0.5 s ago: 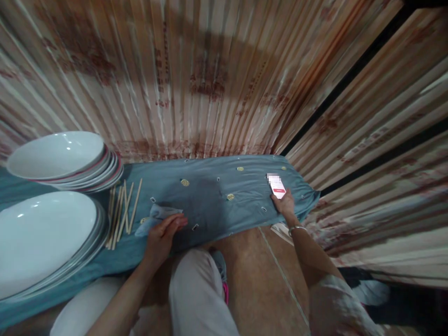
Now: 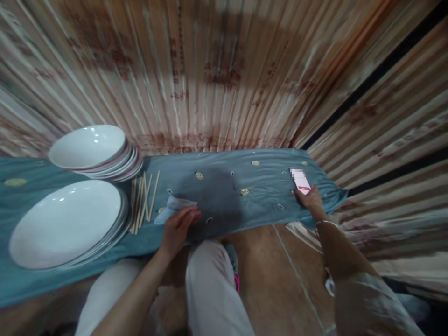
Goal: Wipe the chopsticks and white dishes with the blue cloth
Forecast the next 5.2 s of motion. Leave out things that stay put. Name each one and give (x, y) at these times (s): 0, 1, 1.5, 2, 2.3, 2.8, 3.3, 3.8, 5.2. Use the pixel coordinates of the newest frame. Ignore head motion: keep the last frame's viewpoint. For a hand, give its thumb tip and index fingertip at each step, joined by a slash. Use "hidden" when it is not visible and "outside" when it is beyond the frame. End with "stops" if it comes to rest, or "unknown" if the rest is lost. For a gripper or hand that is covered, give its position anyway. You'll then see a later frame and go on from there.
small blue cloth: (174, 208) (183, 208) (189, 208) (186, 208) (203, 208) (254, 191) (223, 202) (204, 206) (206, 198)
pair of wooden chopsticks: (150, 197) (150, 197) (150, 197) (150, 197) (150, 197) (150, 197) (150, 197) (156, 198) (172, 197)
left hand: (196, 212)/(198, 209) (182, 219)/(187, 207) (184, 206)/(187, 200) (187, 201)/(191, 198) (192, 207)/(195, 201) (176, 212)/(182, 206) (170, 214)/(173, 202) (162, 220)/(169, 204) (166, 211)/(171, 210)
right hand: (296, 191)/(315, 187) (245, 251)/(256, 232) (211, 235)/(220, 212) (188, 216)/(191, 194) (211, 210)/(206, 201) (260, 195)/(261, 186) (228, 198)/(227, 197) (201, 214)/(204, 198) (211, 194)/(209, 202)

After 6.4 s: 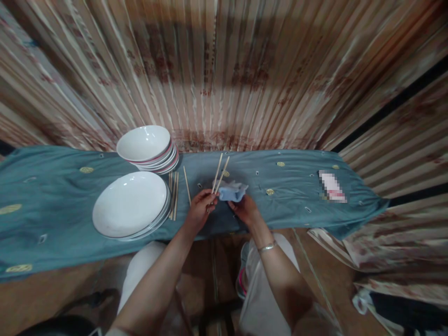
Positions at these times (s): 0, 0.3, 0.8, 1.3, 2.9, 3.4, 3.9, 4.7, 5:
pair of wooden chopsticks: (219, 179) (224, 179) (211, 173) (227, 182) (233, 192) (237, 193) (237, 196) (236, 191) (239, 193)
left hand: (218, 195)/(216, 194) (218, 196)/(217, 194) (213, 186)/(209, 187) (224, 195)/(222, 196) (229, 205)/(228, 209) (230, 206)/(228, 209) (230, 209)/(226, 210) (230, 206)/(227, 208) (231, 207)/(229, 212)

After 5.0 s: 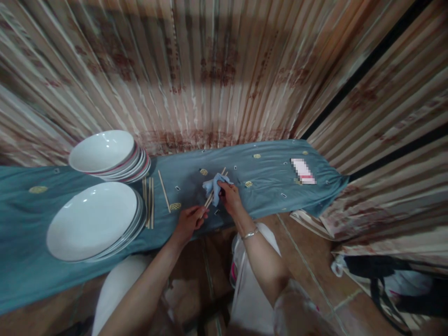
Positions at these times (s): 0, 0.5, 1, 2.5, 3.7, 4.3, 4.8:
small blue cloth: (216, 187) (224, 182) (207, 194) (219, 181) (209, 189) (220, 181) (205, 192)
pair of wooden chopsticks: (214, 191) (213, 197) (208, 192) (209, 197) (206, 194) (208, 198) (205, 194)
left hand: (208, 207)/(209, 211) (209, 210)/(209, 216) (206, 206)/(203, 210) (201, 213)/(201, 217) (199, 209)/(201, 216) (201, 212)/(202, 219) (199, 208)/(201, 214)
right hand: (218, 181)/(221, 188) (225, 176)/(228, 184) (207, 188)/(211, 195) (221, 176)/(223, 182) (210, 182)/(213, 189) (222, 174)/(225, 182) (206, 185)/(210, 192)

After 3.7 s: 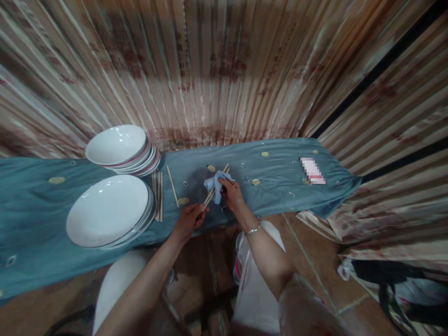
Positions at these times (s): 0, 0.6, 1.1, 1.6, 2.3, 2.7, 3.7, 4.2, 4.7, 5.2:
small blue cloth: (217, 185) (228, 178) (212, 187) (212, 188) (222, 179) (218, 183) (207, 193) (223, 180) (216, 185) (208, 191)
right hand: (218, 178)/(221, 185) (230, 171)/(232, 178) (214, 181)/(217, 188) (214, 182)/(217, 189) (224, 173)/(227, 180) unknown

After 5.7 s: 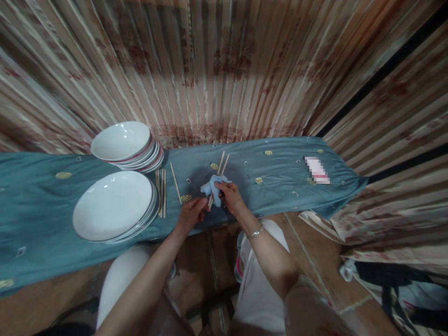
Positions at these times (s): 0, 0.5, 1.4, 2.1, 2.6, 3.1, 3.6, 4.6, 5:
small blue cloth: (214, 189) (217, 206) (240, 207) (215, 192) (213, 196) (227, 187) (221, 193) (240, 180) (246, 187)
pair of wooden chopsticks: (218, 181) (211, 196) (213, 203) (217, 185) (214, 196) (221, 206) (219, 199) (225, 199) (221, 195)
left hand: (209, 199)/(209, 207) (197, 195)/(201, 182) (198, 202)/(200, 202) (216, 203)/(216, 208) (217, 204)/(216, 212) (224, 211)/(225, 216) (221, 208)/(221, 213) (220, 214)/(216, 221) (203, 208)/(205, 213)
right hand: (214, 183)/(217, 190) (211, 201)/(214, 204) (234, 203)/(238, 202) (219, 188)/(217, 195) (212, 196)/(213, 202) (226, 179)/(227, 183) (220, 187)/(222, 192) (243, 172)/(243, 174) (244, 179)/(243, 179)

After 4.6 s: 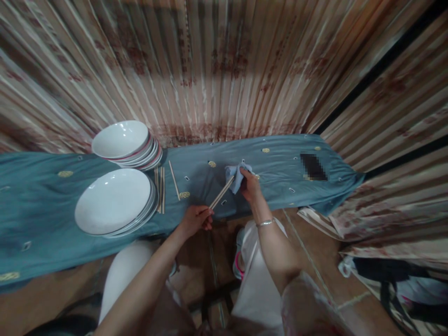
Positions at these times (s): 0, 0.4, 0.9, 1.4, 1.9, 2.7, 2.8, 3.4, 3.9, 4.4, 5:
small blue cloth: (237, 177) (243, 184) (236, 198) (236, 199) (256, 181) (272, 176) (272, 176) (283, 180) (217, 189) (206, 191) (206, 188)
pair of wooden chopsticks: (221, 195) (218, 191) (213, 201) (218, 196) (245, 169) (261, 165) stops
left hand: (217, 210)/(214, 216) (201, 204)/(203, 210) (202, 200)/(203, 204) (206, 193)/(210, 185) (211, 196)/(214, 185) (209, 198)/(212, 188) (209, 197)/(212, 188) (205, 197)/(208, 188) (182, 198)/(185, 188) (179, 201)/(185, 189) (176, 194)/(179, 179)
right hand: (240, 169)/(240, 171) (241, 176)/(240, 176) (229, 206)/(231, 208) (231, 205)/(235, 209) (249, 181)/(249, 186) (263, 175)/(265, 176) (265, 175)/(267, 176) (270, 176)/(276, 180) (213, 185)/(218, 194) (200, 188)/(206, 197) (200, 184)/(205, 193)

